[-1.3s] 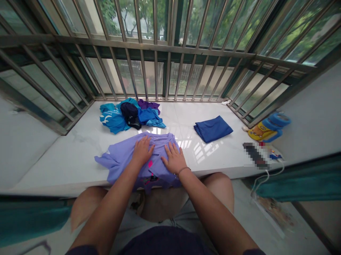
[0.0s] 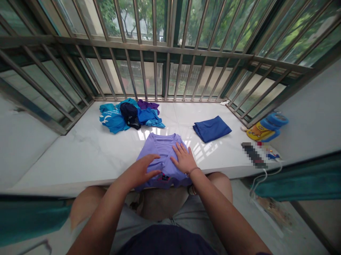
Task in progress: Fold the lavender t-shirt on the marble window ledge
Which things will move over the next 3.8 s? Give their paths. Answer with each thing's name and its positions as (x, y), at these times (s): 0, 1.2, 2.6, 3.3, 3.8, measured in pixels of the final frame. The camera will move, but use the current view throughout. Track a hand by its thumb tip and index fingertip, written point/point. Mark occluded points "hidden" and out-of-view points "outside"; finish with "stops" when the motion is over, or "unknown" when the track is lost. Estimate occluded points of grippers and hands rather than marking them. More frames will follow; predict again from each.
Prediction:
lavender t-shirt: (164, 159) (157, 162) stops
left hand: (158, 170)/(160, 158) (124, 172)/(130, 167) (129, 167)/(130, 167) stops

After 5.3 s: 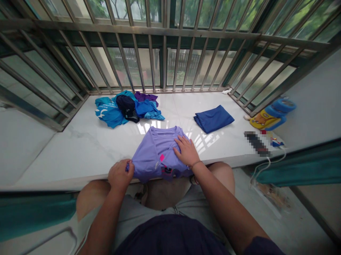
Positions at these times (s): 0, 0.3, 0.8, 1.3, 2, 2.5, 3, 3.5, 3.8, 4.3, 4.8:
left hand: (130, 160)/(131, 161) (130, 159)/(130, 161) (150, 143)/(152, 138) (151, 129)/(147, 126) (141, 133)/(141, 132) (140, 147)/(143, 143) (139, 146)/(140, 139) (141, 146)/(142, 139) (137, 144)/(137, 140) (137, 145)/(136, 146) (140, 141)/(136, 141)
right hand: (174, 147)/(175, 138) (174, 147)/(174, 137) (173, 147)/(174, 137) (180, 132)/(180, 128) (187, 128)/(186, 128) (178, 150)/(177, 146) (187, 148)/(183, 138) (190, 150)/(187, 150) (185, 145)/(185, 143) (186, 142)/(185, 140) (186, 135)/(186, 135)

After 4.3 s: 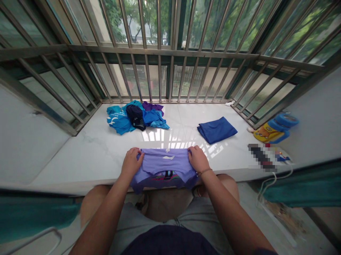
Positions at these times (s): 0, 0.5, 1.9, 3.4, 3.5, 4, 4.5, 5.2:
lavender t-shirt: (165, 168) (165, 166) (165, 162) stops
left hand: (142, 153)/(141, 154) (145, 149)/(142, 149) (133, 161)/(135, 154) stops
right hand: (189, 152)/(188, 150) (189, 146)/(189, 146) (207, 158)/(205, 153) (214, 161)/(214, 164) (211, 161)/(211, 164) (208, 145)/(206, 148) (204, 147)/(204, 148) (205, 168)/(206, 171)

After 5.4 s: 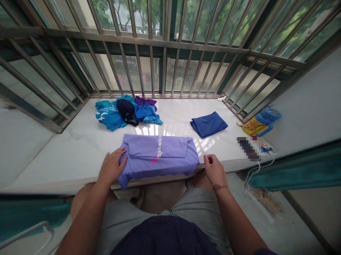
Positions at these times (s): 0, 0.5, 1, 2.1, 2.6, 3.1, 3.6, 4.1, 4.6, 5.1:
right hand: (203, 156)/(204, 159) (196, 163)/(198, 164) (193, 166)/(196, 171) (191, 168)/(193, 172) (192, 170)/(192, 174) (191, 166)/(188, 169) (190, 163)/(193, 169) (191, 160)/(192, 166) unknown

